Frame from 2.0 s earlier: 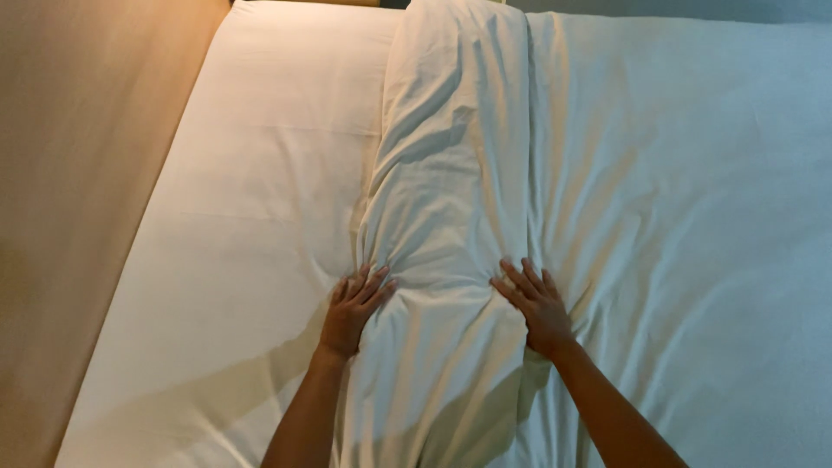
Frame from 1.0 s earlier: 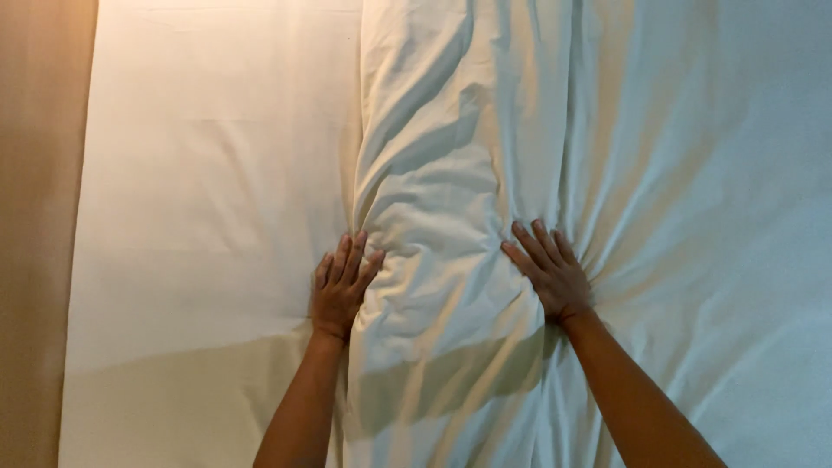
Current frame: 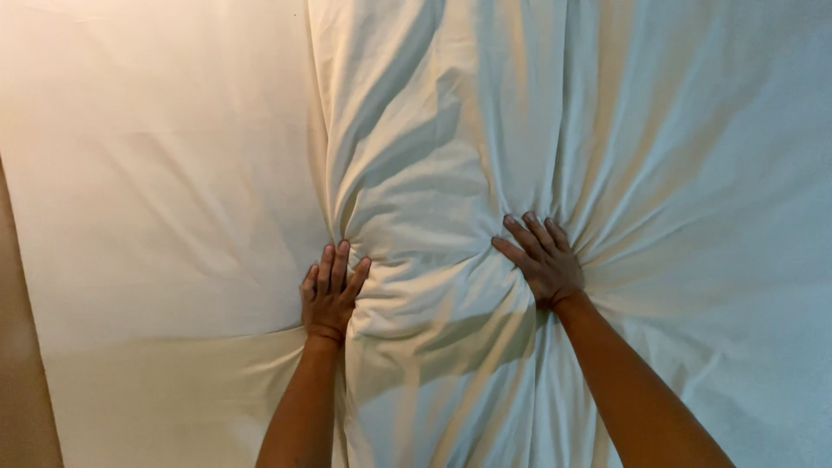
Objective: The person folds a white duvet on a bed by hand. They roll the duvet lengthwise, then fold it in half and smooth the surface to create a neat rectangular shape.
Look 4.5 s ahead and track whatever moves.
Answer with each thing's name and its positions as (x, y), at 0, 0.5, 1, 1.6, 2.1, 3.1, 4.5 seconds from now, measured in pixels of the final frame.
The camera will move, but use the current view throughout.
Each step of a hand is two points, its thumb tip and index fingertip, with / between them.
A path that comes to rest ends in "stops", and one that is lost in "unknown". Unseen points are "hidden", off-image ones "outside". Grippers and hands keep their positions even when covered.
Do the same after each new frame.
white duvet: (468, 214) (462, 223) (473, 244) (470, 246) (464, 243) (463, 259) (443, 250)
left hand: (351, 277)/(365, 257) (356, 285)/(369, 263) (353, 283)/(373, 261) (348, 259)/(372, 238) (347, 265)/(369, 244) (352, 266)/(356, 239) (332, 289)/(355, 274)
right hand: (509, 265)/(497, 239) (512, 271)/(500, 242) (509, 290)/(509, 254) (512, 270)/(509, 237) (506, 272)/(502, 240) (524, 331)/(497, 304) (489, 294)/(483, 257)

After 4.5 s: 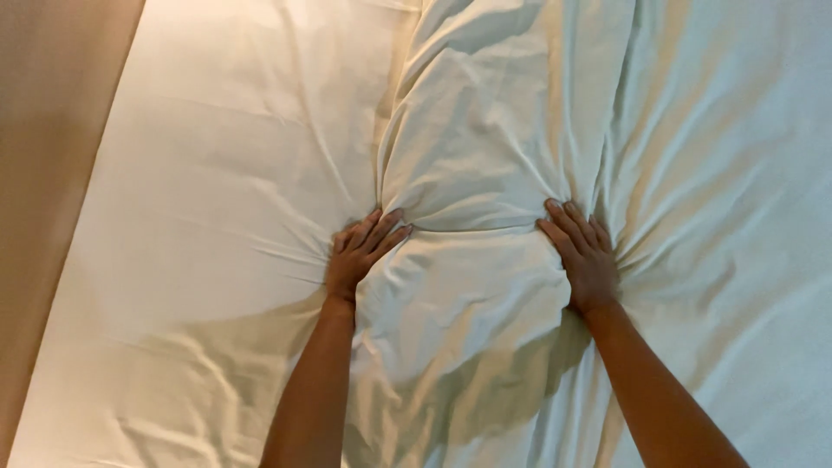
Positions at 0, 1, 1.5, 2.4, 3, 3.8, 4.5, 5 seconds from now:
white duvet: (501, 208) (506, 231) (497, 233) (495, 231) (491, 243) (504, 277) (510, 285) (509, 298)
left hand: (380, 232)/(406, 220) (380, 202)/(411, 189) (382, 256)/(413, 242) (371, 292)/(407, 270) (364, 311)/(393, 281) (385, 328)/(409, 311) (385, 329)/(417, 311) (390, 326)/(419, 307)
right hand: (541, 262)/(544, 219) (519, 325)/(510, 282) (514, 305)/(511, 267) (543, 318)/(508, 277) (532, 333)/(508, 293) (547, 363)/(532, 329) (553, 347)/(540, 319) (554, 344)/(542, 316)

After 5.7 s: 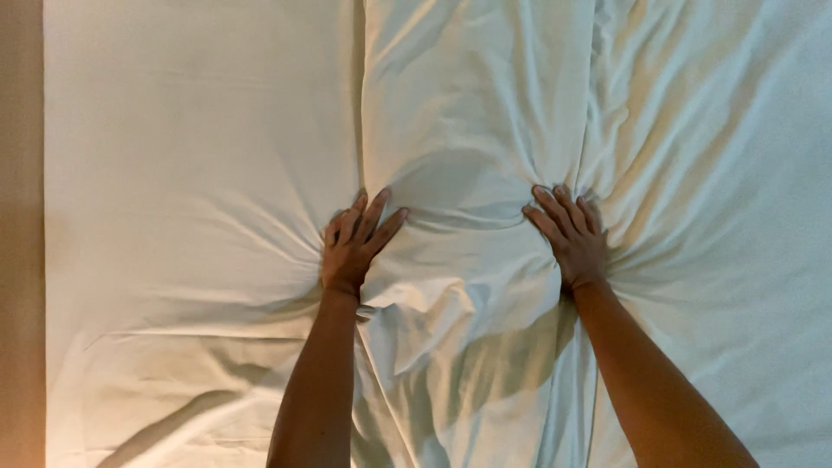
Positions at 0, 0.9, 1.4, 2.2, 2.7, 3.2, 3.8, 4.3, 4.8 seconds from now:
white duvet: (494, 202) (507, 178) (497, 210) (478, 238) (475, 254) (487, 273) (482, 279) (483, 288) (490, 288)
left hand: (378, 237)/(402, 210) (377, 231)/(408, 207) (376, 230)/(403, 207) (340, 318)/(364, 282) (346, 317)/(347, 283) (359, 366)/(387, 343) (383, 409)/(409, 384) (367, 390)/(391, 368) (359, 392)/(389, 368)
right hand: (541, 230)/(528, 205) (545, 239)/(538, 208) (534, 250)/(531, 210) (540, 322)/(498, 295) (545, 352)/(497, 308) (562, 357)/(504, 333) (551, 423)/(487, 374) (526, 401)/(511, 359) (527, 386)/(512, 358)

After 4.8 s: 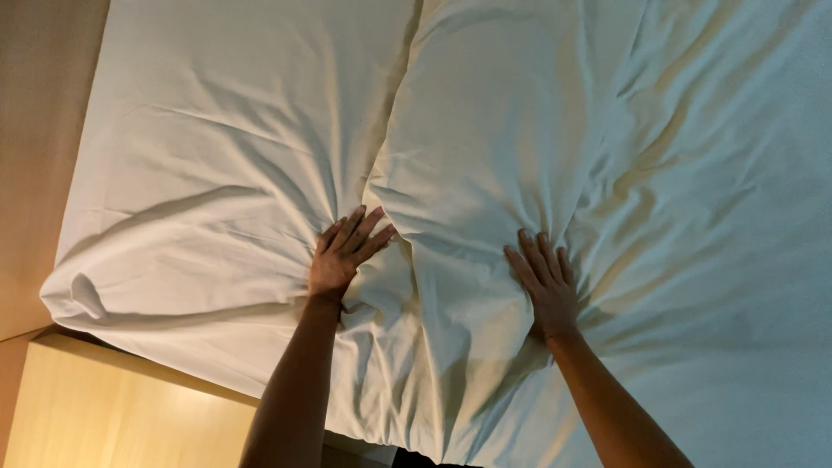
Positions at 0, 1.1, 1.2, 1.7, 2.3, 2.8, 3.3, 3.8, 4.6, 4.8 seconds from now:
white duvet: (514, 175) (496, 203) (495, 206) (478, 199) (439, 206) (396, 272) (381, 324) (453, 295) (486, 237) (485, 227)
left hand: (355, 240)/(391, 223) (328, 315)/(353, 278) (326, 319)/(329, 291) (343, 356)/(329, 349) (310, 406)/(290, 389) (308, 437)/(294, 436) (306, 461)/(282, 457) (417, 428)/(377, 404) (412, 387)/(391, 361) (413, 386)/(394, 359)
right hand: (514, 280)/(511, 247) (512, 351)/(466, 325) (512, 361)/(465, 322) (367, 334)/(338, 312) (328, 347)/(303, 320) (324, 434)/(293, 398) (335, 429)/(308, 398) (447, 349)/(437, 313) (445, 329)/(437, 293) (447, 329)/(437, 294)

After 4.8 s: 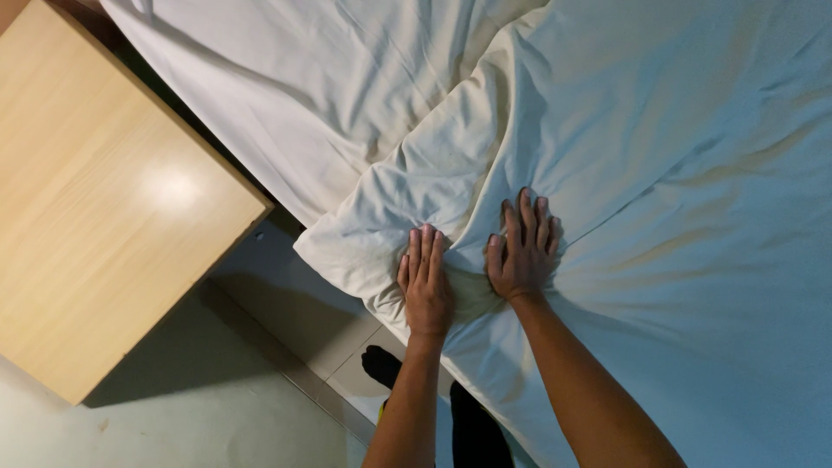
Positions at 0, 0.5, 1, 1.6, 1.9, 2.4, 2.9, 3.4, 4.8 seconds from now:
white duvet: (605, 162) (597, 163) (575, 187) (555, 221) (555, 217) (589, 209) (601, 151) (593, 113) (663, 25)
left hand: (436, 265)/(437, 232) (450, 259)/(439, 241) (446, 355)/(420, 320) (418, 344)/(404, 313) (394, 367)/(386, 329) (445, 348)/(411, 310) (424, 221)/(406, 178) (382, 186)/(347, 151) (445, 92)/(443, 91)
right hand: (496, 236)/(508, 202) (500, 239)/(511, 205) (497, 312)/(485, 267) (454, 330)/(405, 305) (455, 341)/(410, 319) (480, 285)/(480, 243) (472, 220)/(482, 172) (463, 165)/(479, 121) (506, 109)/(502, 74)

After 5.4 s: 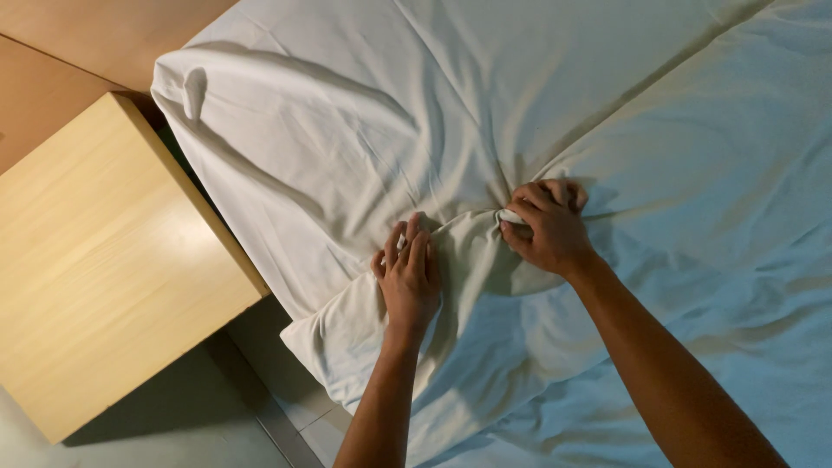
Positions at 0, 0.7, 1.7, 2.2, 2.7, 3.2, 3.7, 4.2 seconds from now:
white duvet: (643, 214) (623, 229) (659, 243) (672, 221) (657, 214) (626, 243) (610, 276) (595, 288)
left hand: (434, 248)/(429, 235) (431, 246)/(426, 243) (457, 259)/(453, 217) (456, 257)/(452, 216) (454, 262)/(449, 223) (455, 255)/(451, 215) (446, 286)/(446, 248) (387, 314)/(366, 280)
right hand: (506, 229)/(511, 214) (447, 236)/(446, 226) (490, 287)/(498, 246) (517, 199)/(527, 160) (492, 219)/(506, 178) (465, 312)/(473, 275) (469, 315)/(475, 277) (455, 330)/(465, 290)

